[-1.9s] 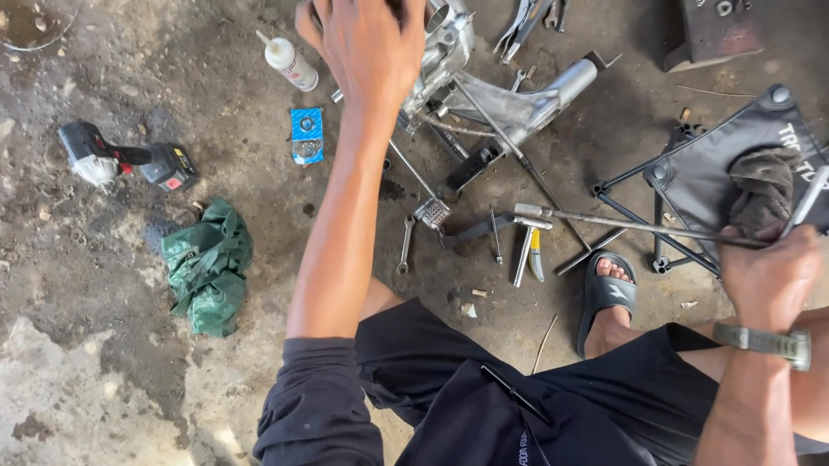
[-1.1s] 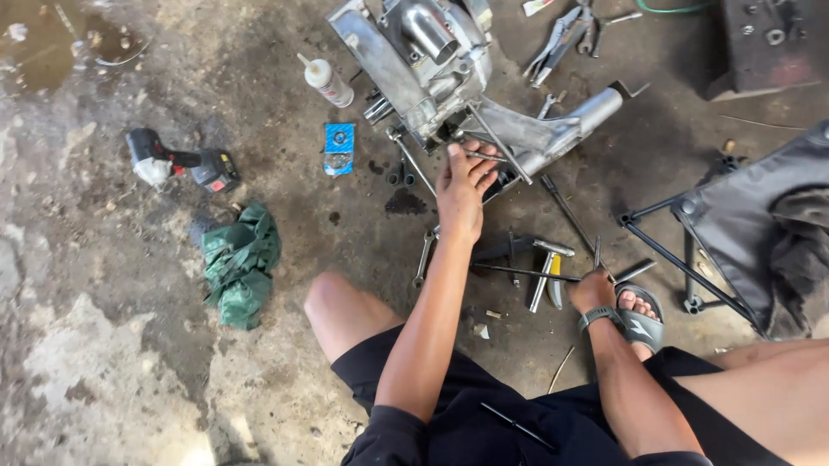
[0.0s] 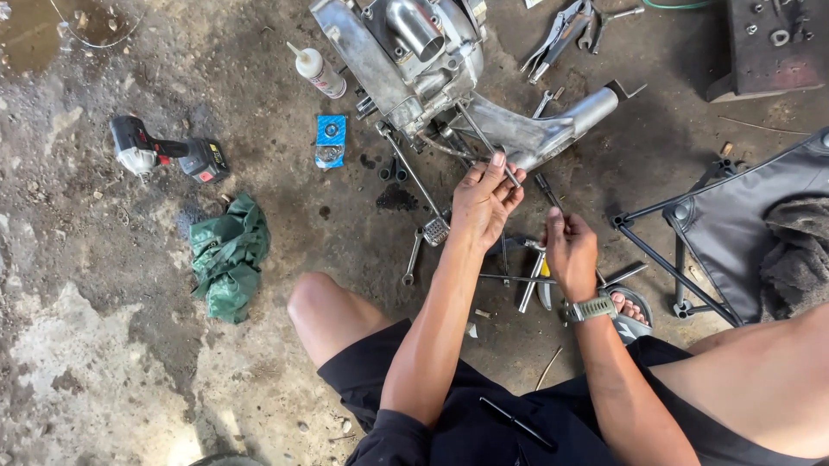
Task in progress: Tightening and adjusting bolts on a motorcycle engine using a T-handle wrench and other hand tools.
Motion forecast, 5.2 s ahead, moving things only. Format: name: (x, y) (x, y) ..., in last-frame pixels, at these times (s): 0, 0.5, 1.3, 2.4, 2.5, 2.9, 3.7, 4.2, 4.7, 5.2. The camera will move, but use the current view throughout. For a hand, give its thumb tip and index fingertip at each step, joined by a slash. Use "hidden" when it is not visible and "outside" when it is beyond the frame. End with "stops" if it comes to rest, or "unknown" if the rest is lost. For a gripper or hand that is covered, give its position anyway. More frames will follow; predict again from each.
long T-handle socket wrench with thick socket: (551, 197) (551, 197) (551, 197) (551, 197) (551, 197) (551, 197) (550, 270) (550, 266) (543, 259) (522, 266)
silver motorcycle engine casing: (425, 71) (425, 69) (433, 97) (424, 112) (423, 112) (516, 166) (427, 123) (427, 123) (427, 123) (435, 110)
bent metal stud bolt: (453, 153) (454, 149) (448, 149) (454, 161) (453, 162) (464, 167) (450, 165) (451, 169) (445, 181) (445, 181)
left hand: (501, 156)/(501, 170) (501, 149)/(509, 159) (450, 158)/(490, 158) (445, 163)/(490, 162) (442, 163)/(486, 161) (430, 168)/(470, 153) (424, 158)/(458, 157) (424, 159)/(456, 158) (363, 148)/(316, 142) (352, 142)/(313, 128)
right hand: (554, 214)/(546, 227) (517, 167)/(504, 200) (512, 176)/(514, 192) (509, 181)/(503, 195) (509, 187)/(510, 184) (589, 208)/(587, 204) (611, 292)/(620, 284) (643, 267)/(648, 257) (618, 249)/(625, 235) (610, 264)/(615, 268)

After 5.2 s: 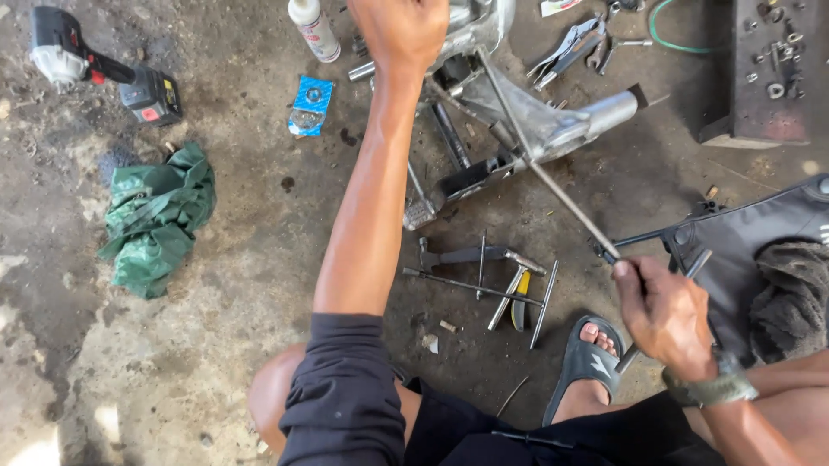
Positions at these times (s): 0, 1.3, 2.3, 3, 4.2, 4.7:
long T-handle socket wrench with thick socket: (573, 210) (568, 213) (551, 246) (604, 193) (493, 319) (585, 257)
silver motorcycle engine casing: (460, 26) (439, 33) (439, 33) (440, 31) (421, 34) (427, 26)
bent metal stud bolt: (462, 107) (447, 116) (446, 123) (448, 119) (422, 140) (431, 124)
left hand: (348, 19)/outside (487, 145)/(490, 135) (493, 138)/(499, 143) (491, 143)/(498, 142) (471, 138)/(487, 164) (474, 124)/(484, 159)
right hand: (622, 270)/(622, 278) (597, 295)/(616, 302) (613, 331)/(637, 351) (720, 242)/(750, 254) (622, 369)/(721, 282) (727, 279)/(707, 243)

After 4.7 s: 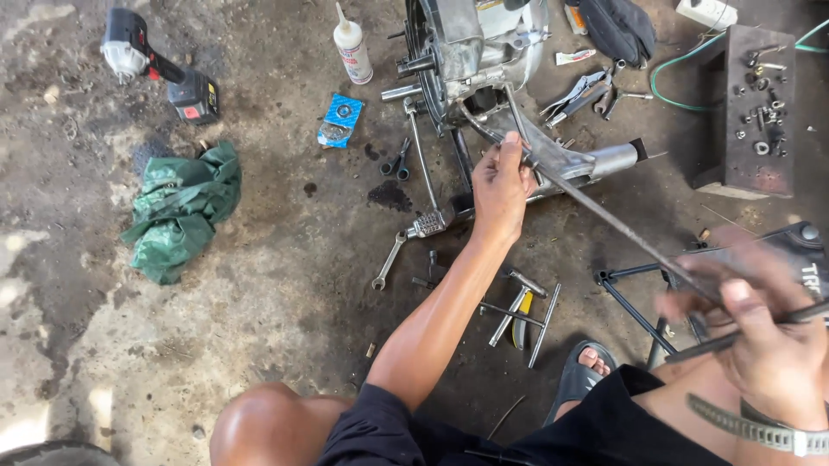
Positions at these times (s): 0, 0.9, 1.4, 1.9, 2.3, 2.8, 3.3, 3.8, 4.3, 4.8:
long T-handle socket wrench with thick socket: (622, 228) (570, 259) (410, 272) (439, 250) (534, 233) (587, 217) (576, 235) (587, 241) (586, 247) (579, 250)
silver motorcycle engine casing: (482, 52) (474, 59) (430, 47) (477, 53) stops
bent metal stud bolt: (482, 129) (481, 137) (436, 130) (465, 138) (486, 136) (486, 132) (485, 129) (488, 128) (487, 133) (483, 127)
left hand: (515, 136)/(519, 167) (423, 186)/(442, 185) (419, 186)/(435, 180) (259, 199)/(276, 194) (424, 162)/(424, 166) (518, 173)/(522, 180) (521, 167)/(508, 185) (527, 164)/(517, 180) (545, 159)/(534, 163) (511, 138)/(526, 148)
right hand: (727, 286)/(710, 257) (654, 395)/(591, 383) (321, 423)/(321, 359) (390, 346)/(401, 317) (555, 314)/(556, 311) (660, 287)/(671, 280) (663, 382)/(662, 327) (704, 349)/(663, 306) (662, 347)/(672, 360) (623, 321)/(593, 312)

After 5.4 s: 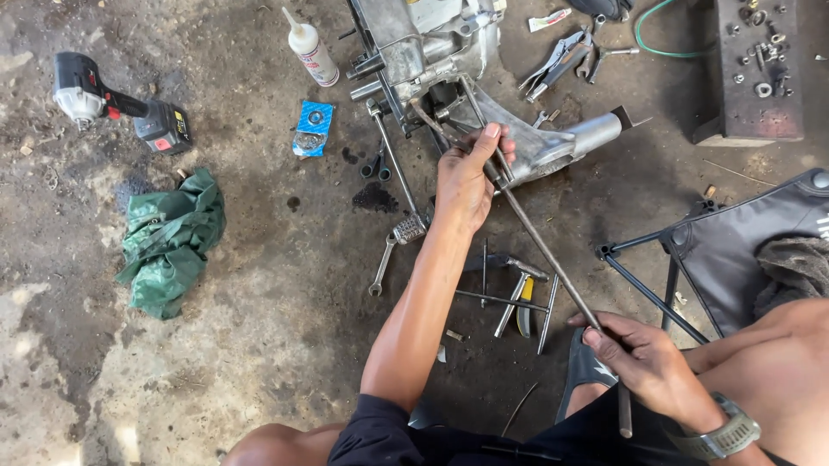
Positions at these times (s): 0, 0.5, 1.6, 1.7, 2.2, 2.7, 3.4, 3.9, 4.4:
long T-handle socket wrench with thick socket: (551, 259) (594, 263) (664, 196) (656, 195) (673, 179) (681, 89) (612, 225) (603, 203) (597, 196)
silver motorcycle engine casing: (427, 47) (433, 51) (429, 46) (432, 42) (435, 22) (432, 26) (421, 44) (425, 42) (425, 51)
bent metal stud bolt: (437, 129) (446, 135) hidden hidden hidden (429, 142) (407, 147) (427, 137) (432, 141)
left hand: (493, 130)/(498, 132) (449, 134)/(464, 143) (478, 121)/(488, 117) (478, 124)/(481, 122) (479, 128)/(491, 124) (438, 128)/(419, 111) (398, 171)/(396, 174) (438, 163)/(465, 158) (495, 152)/(468, 158)
right hand: (590, 337)/(572, 326) (695, 351)/(641, 328) (781, 317)/(731, 281) (767, 310)/(717, 270) (788, 286)/(738, 255) (760, 255)/(715, 229) (569, 292)/(567, 276) (569, 258)/(584, 251) (582, 248)/(600, 237)

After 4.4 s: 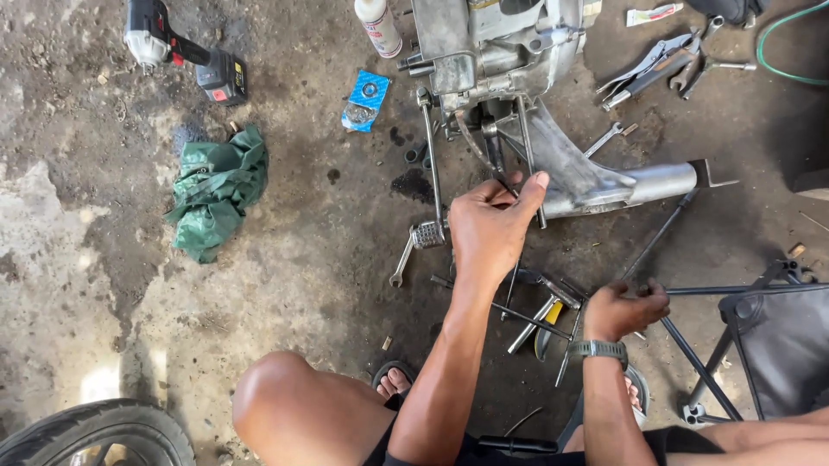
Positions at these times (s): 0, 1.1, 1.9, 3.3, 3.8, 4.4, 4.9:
silver motorcycle engine casing: (495, 57) (502, 55) (494, 60) (496, 71) (493, 75) (489, 84) (533, 149)
bent metal stud bolt: (482, 158) (458, 158) (467, 147) (478, 150) (452, 155) (481, 154) (454, 154)
left hand: (549, 187)/(519, 182) (457, 206)/(463, 197) (498, 176)/(503, 172) (500, 188)/(512, 189) (436, 189)/(437, 174) (518, 171)/(513, 170) (446, 179)/(457, 170)
right hand: (624, 289)/(648, 282) (538, 204)/(540, 195) (537, 204)/(540, 193) (539, 202)/(542, 191) (538, 208)/(542, 195) (532, 211)/(534, 200) (534, 217)/(539, 200)

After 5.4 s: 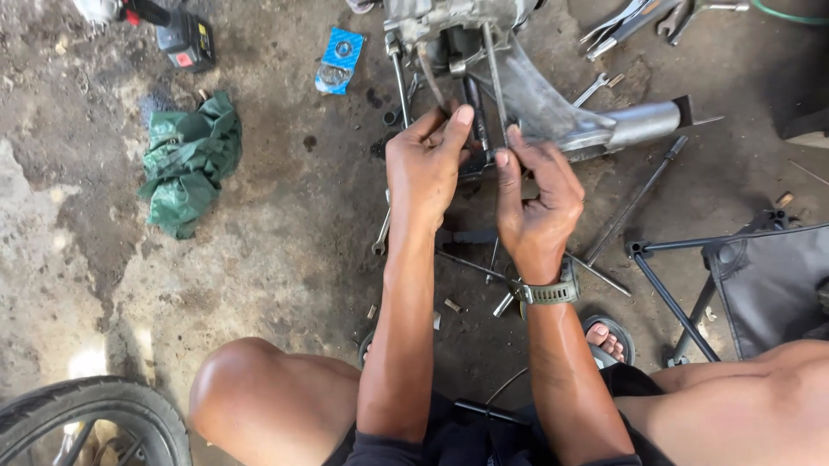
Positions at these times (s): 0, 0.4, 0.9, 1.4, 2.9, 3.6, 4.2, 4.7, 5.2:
silver motorcycle engine casing: (460, 10) outside outside (435, 39) stops
bent metal stud bolt: (437, 91) (429, 91) (423, 96) (435, 85) (422, 110) (446, 112) (408, 118) (445, 109) (449, 115)
left hand: (471, 114)/(462, 110) (427, 102)/(424, 101) (411, 134)/(430, 127) (448, 117)/(448, 120) (422, 107)/(428, 105) (425, 87)/(458, 88) (411, 88)/(429, 97) (430, 98)/(455, 93) (426, 77)/(448, 84)
right hand: (505, 150)/(509, 132) (512, 148)/(514, 131) (498, 157)/(502, 140) (451, 154)/(435, 161) (410, 170)/(417, 163) (494, 153)/(454, 130) (382, 166)/(397, 180) (460, 154)/(472, 161) (494, 155)/(459, 131)

